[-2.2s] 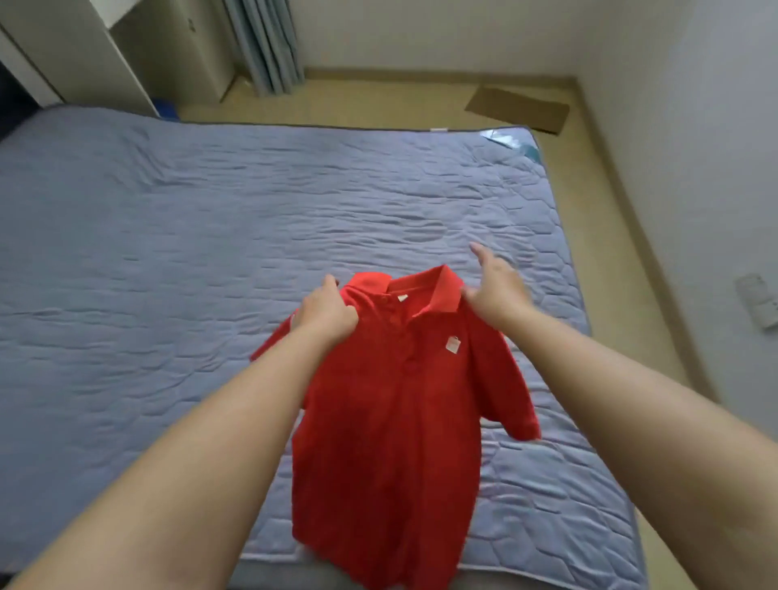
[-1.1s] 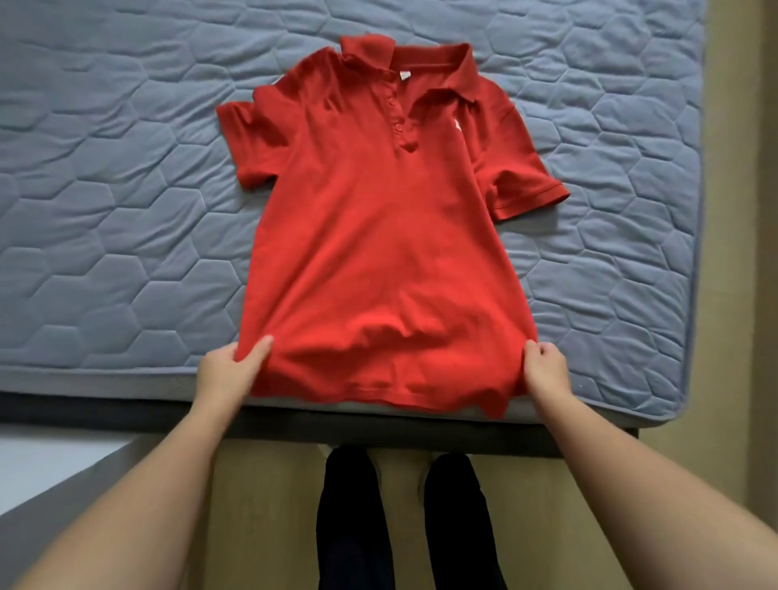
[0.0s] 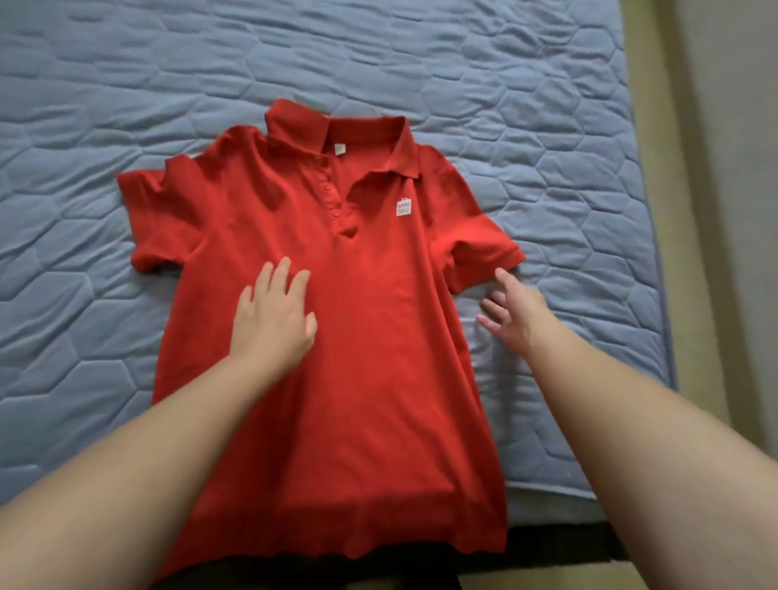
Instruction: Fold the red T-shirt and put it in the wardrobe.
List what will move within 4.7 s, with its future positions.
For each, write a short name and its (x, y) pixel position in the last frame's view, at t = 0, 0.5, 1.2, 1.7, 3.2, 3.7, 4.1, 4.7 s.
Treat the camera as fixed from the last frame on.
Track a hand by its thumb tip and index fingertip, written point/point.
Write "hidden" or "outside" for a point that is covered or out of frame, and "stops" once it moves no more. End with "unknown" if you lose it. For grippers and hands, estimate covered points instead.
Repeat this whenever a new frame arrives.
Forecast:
red polo T-shirt: (328, 335) (328, 327) (332, 301) (331, 294) (333, 276) (327, 284) (342, 282) (341, 288)
left hand: (310, 313)/(301, 266) (357, 284)/(348, 243) (276, 126)/(259, 111) (291, 94)/(272, 140) (306, 123)/(276, 95) (273, 114)/(275, 116) (293, 133)/(248, 117) (290, 163)/(275, 172)
right hand: (490, 272)/(492, 277) (525, 246)/(534, 254) (354, 243)/(406, 201) (345, 247)/(404, 204) (343, 242)/(405, 199) (343, 242)/(406, 195) (379, 139)/(397, 98) (365, 168)/(378, 147)

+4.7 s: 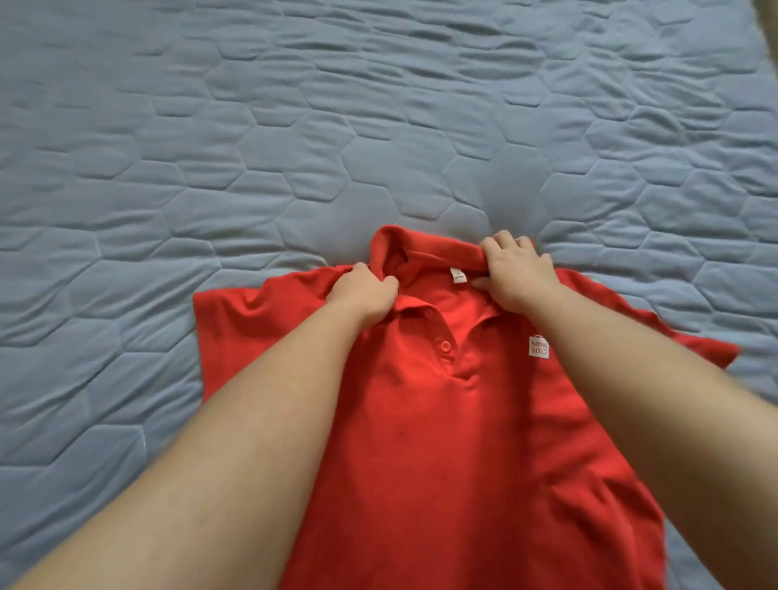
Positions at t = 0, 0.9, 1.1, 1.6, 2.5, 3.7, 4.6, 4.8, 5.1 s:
red polo T-shirt: (444, 438) (461, 397) (451, 398) (443, 400) (417, 405) (422, 490) (414, 500) (418, 496) (443, 517)
left hand: (387, 275)/(363, 279) (365, 230)/(386, 233) (348, 230)/(353, 256) (280, 254)/(256, 239) (163, 337)/(170, 348) outside (504, 504)/(467, 439) (506, 500)/(472, 432) (345, 486)/(306, 444)
right hand: (471, 278)/(487, 252) (455, 216)/(464, 222) (446, 229)/(452, 234) (436, 220)/(418, 201) (371, 212)/(380, 219) outside (676, 392)/(686, 398) (687, 388)/(693, 355) (612, 411)/(587, 385)

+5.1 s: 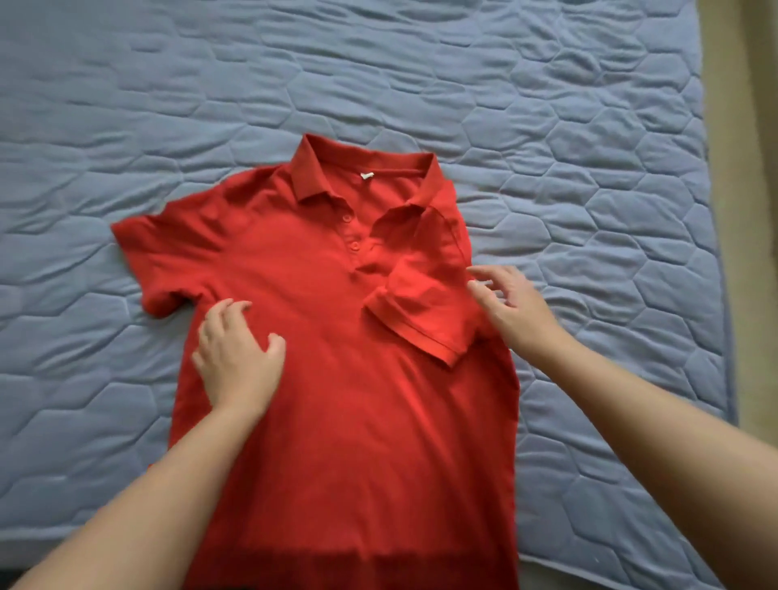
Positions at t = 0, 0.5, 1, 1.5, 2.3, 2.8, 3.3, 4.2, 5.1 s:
red polo T-shirt: (346, 365) (326, 365) (362, 374) (354, 428) (355, 311) (372, 306) (362, 411) (356, 434) (356, 419)
left hand: (271, 335)/(242, 304) (225, 253)/(215, 216) (217, 451)/(213, 438) outside (119, 186)/(117, 174) (241, 371)/(233, 366) (206, 581)/(197, 525) (187, 552)/(177, 571) (182, 494)/(161, 464)
right hand: (464, 281)/(460, 270) (423, 324)/(433, 282) (475, 466)/(491, 463) outside (614, 230)/(620, 228) (486, 396)/(498, 388) (499, 578)/(508, 537) (526, 574)/outside (531, 549)/(530, 546)

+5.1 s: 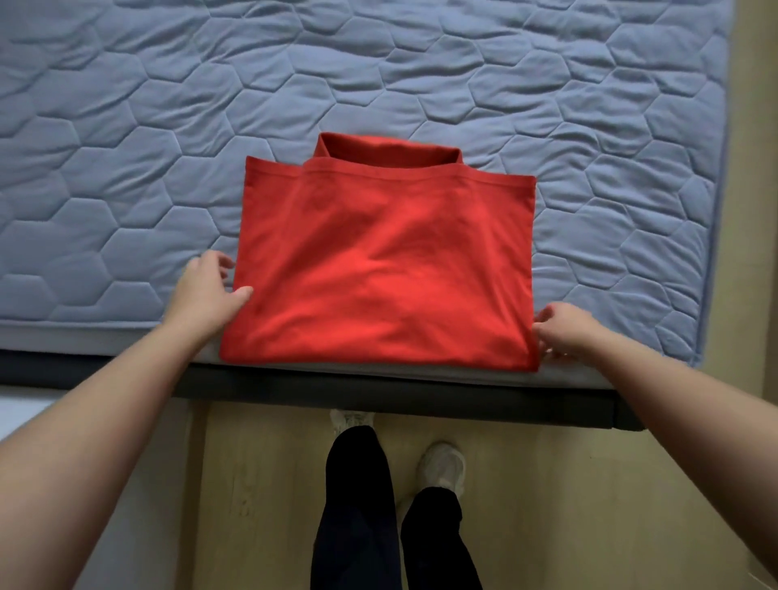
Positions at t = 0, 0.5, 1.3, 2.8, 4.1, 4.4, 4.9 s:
red polo T-shirt: (383, 262) (379, 269) (379, 250) (361, 183) (378, 215) (377, 221) (371, 224)
left hand: (250, 289)/(228, 269) (343, 141)/(346, 136) (277, 124)/(273, 108) (271, 243)/(258, 230) (280, 176)/(280, 152) (275, 162)/(272, 155) (340, 211)/(326, 174)
right hand: (534, 330)/(533, 332) (439, 157)/(441, 159) (490, 152)/(503, 123) (405, 58)/(410, 61) (467, 186)/(463, 166) (469, 159)/(464, 149) (383, 214)/(383, 177)

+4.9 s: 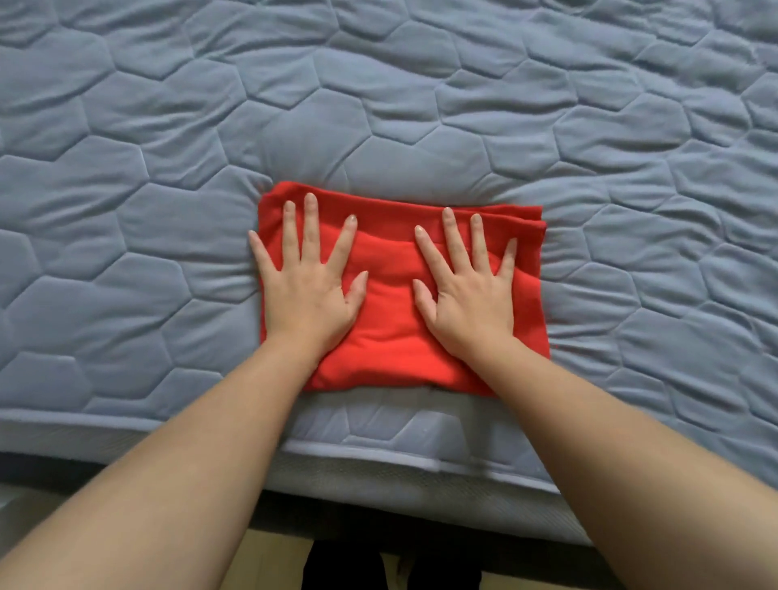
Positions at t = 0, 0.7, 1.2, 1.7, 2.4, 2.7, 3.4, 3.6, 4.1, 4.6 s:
red polo T-shirt: (399, 296) (411, 300) (401, 300) (245, 20) (380, 336) (373, 328) hidden hidden hidden hidden
left hand: (360, 276)/(347, 223) (336, 321)/(327, 261) (375, 372)/(384, 388) (96, 0)/(120, 24) (306, 328)/(301, 326) (292, 307)/(267, 323) unknown
right hand: (418, 286)/(422, 234) (533, 205)/(529, 197) (394, 221)/(407, 206) outside (446, 311)/(438, 302) (455, 297)/(470, 291) unknown

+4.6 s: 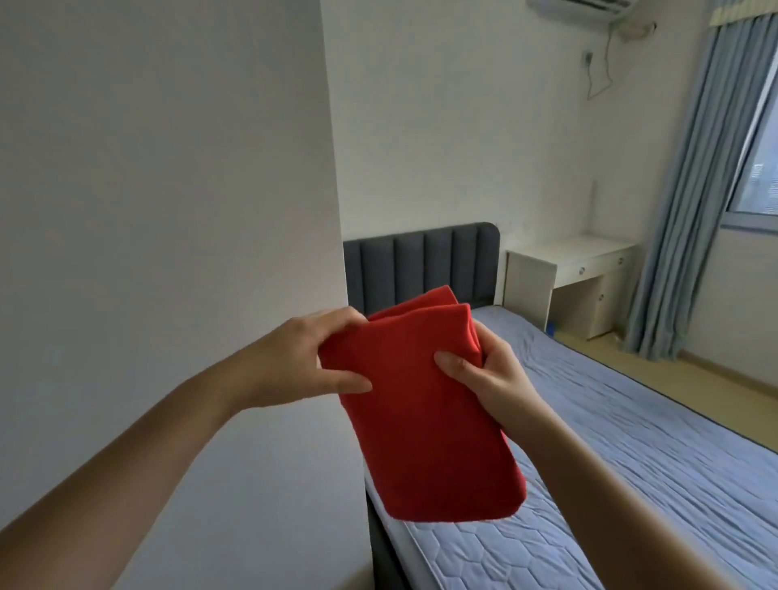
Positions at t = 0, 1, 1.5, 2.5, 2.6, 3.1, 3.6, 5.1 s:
red polo T-shirt: (425, 411) (412, 374) (293, 417) hidden hidden hidden hidden hidden
left hand: (380, 377)/(381, 337) (415, 342)/(388, 309) (234, 441)/(223, 456) unknown
right hand: (432, 356)/(430, 332) (443, 305)/(442, 304) (342, 348)/(335, 346) unknown

